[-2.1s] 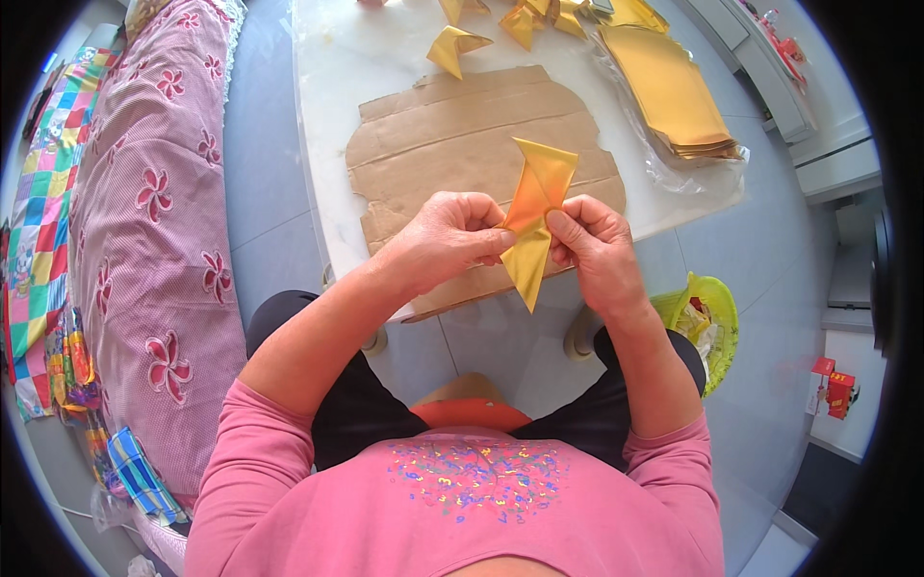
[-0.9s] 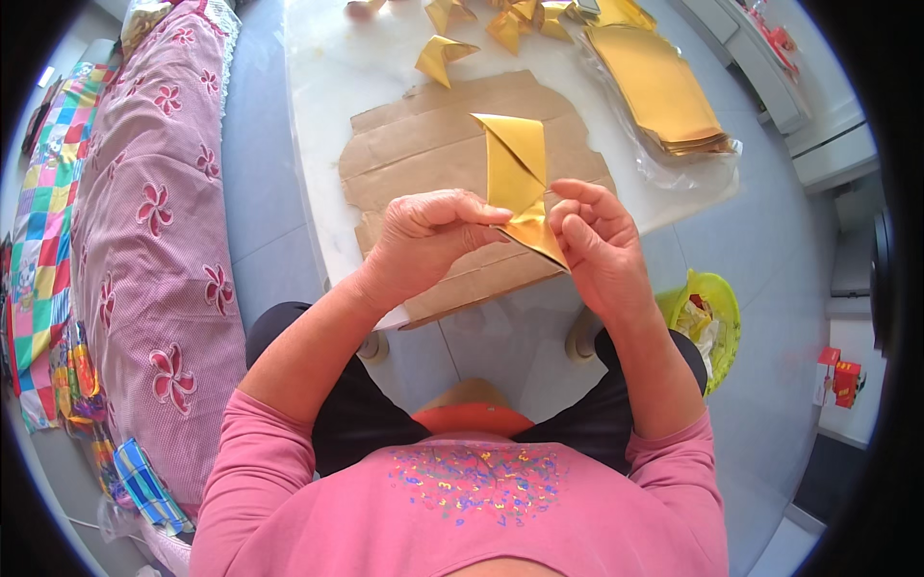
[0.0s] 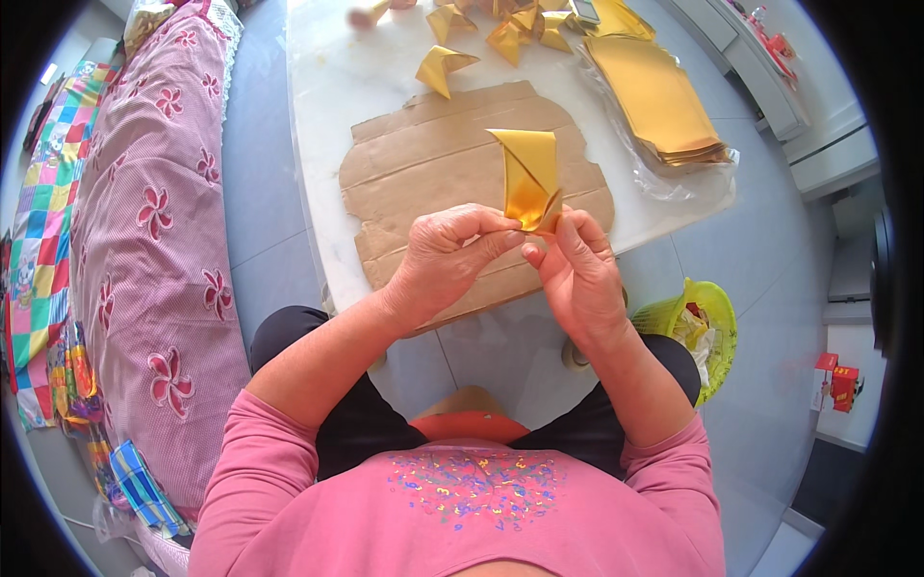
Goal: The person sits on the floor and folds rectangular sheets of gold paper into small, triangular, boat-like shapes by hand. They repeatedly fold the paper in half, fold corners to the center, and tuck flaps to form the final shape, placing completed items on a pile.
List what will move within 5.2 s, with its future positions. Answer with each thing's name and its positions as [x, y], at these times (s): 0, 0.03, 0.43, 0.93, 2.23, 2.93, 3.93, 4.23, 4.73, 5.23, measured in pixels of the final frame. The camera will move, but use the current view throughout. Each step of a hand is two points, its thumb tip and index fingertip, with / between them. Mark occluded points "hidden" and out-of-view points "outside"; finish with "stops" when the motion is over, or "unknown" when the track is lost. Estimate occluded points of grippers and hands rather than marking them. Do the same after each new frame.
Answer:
folded gold paper ingot: [530, 183] [530, 184] [533, 193] [531, 191] [506, 201] [525, 219] [537, 202] [507, 239] [509, 243] [507, 253]
left hand: [510, 242]/[516, 233] [509, 242]/[516, 233] [515, 246]/[514, 235] [511, 230]/[501, 229] [498, 225]/[494, 229] [503, 230]/[496, 232] [522, 243]/[518, 246] [515, 239]/[517, 242] [513, 244]/[498, 256] [524, 257]/[523, 256]
right hand: [569, 222]/[562, 225] [568, 221]/[561, 226] [559, 217]/[554, 226] [542, 226]/[540, 233] [509, 247]/[512, 242] [535, 229]/[525, 230] [550, 214]/[545, 219] [510, 250]/[506, 254] [538, 220]/[528, 226] [533, 223]/[527, 234]

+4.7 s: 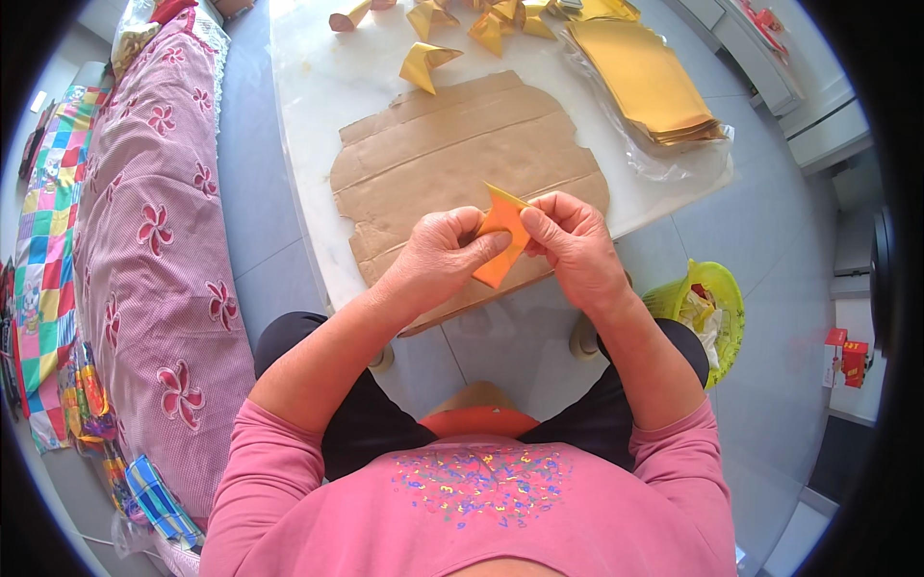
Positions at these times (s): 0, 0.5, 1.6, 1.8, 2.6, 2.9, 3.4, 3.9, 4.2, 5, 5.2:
folded gold paper ingot: [502, 235] [500, 245] [482, 218] [485, 221] [497, 227] [498, 243] [511, 263] [491, 266] [496, 257] [508, 269] [514, 276]
left hand: [506, 236]/[493, 249] [517, 248]/[517, 247] [495, 223]/[501, 209] [501, 229]/[507, 215] [504, 230]/[508, 238] [491, 230]/[495, 234] [496, 244]/[486, 239] [472, 244]/[494, 232] [475, 239]/[490, 231] [474, 233]/[488, 239] [477, 245]/[489, 247]
right hand: [529, 210]/[520, 216] [524, 213]/[519, 225] [514, 235]/[521, 230] [516, 234]/[520, 229] [517, 220]/[512, 219] [519, 223]/[511, 227] [510, 238]/[504, 244] [521, 240]/[517, 244] [530, 240]/[528, 240] [550, 237]/[522, 230] [547, 247]/[524, 246]

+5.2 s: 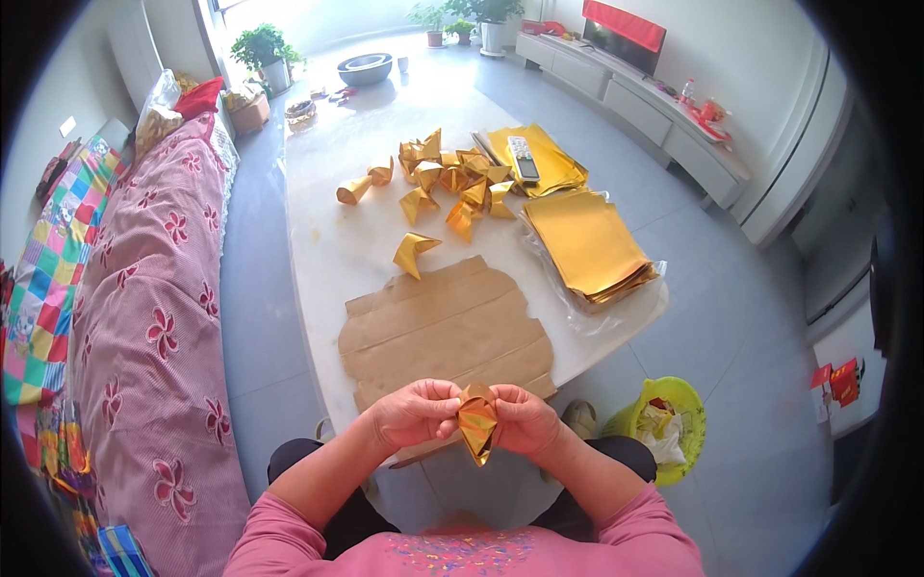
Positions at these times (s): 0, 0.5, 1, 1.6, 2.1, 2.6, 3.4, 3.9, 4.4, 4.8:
folded gold paper ingot: [478, 421] [478, 421] [478, 437] [478, 432] [473, 440] [483, 399] [484, 377] [482, 390] [488, 389] [478, 376]
left hand: [451, 400]/[460, 402] [462, 401]/[460, 405] [461, 417]/[466, 417] [464, 406]/[463, 411] [468, 407]/[467, 412] [455, 369]/[462, 376] [453, 361]/[464, 372] [456, 373]/[464, 385] [458, 371]/[462, 383] [447, 362]/[458, 373]
right hand: [501, 399]/[484, 401] [500, 398]/[479, 398] [496, 410]/[490, 416] [496, 392]/[481, 408] [487, 401]/[486, 416] [513, 367]/[484, 370] [515, 362]/[493, 364] [515, 364]/[488, 370] [520, 360]/[487, 363] [505, 376]/[488, 371]

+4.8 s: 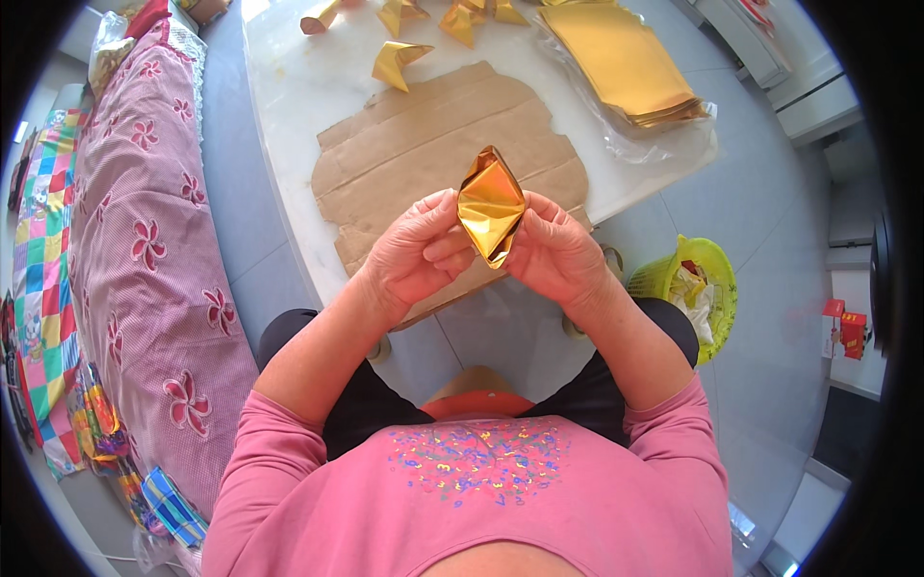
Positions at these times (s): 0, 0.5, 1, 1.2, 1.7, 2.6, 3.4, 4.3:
folded gold paper ingot: [491, 206] [492, 210] [499, 237] [499, 234] [510, 236] [498, 215] [499, 242] [491, 67]
left hand: [447, 187]/[463, 202] [448, 189]/[469, 204] [468, 233]/[484, 226] [463, 232]/[479, 225] [476, 237]/[487, 228] [460, 216]/[472, 216] [458, 230]/[476, 228] [391, 170]/[410, 179]
right hand: [528, 206]/[505, 199] [529, 223]/[499, 207] [540, 240]/[497, 221] [541, 241]/[494, 218] [515, 236]/[486, 216] [540, 194]/[506, 202] [538, 250]/[498, 227] [584, 120]/[567, 122]

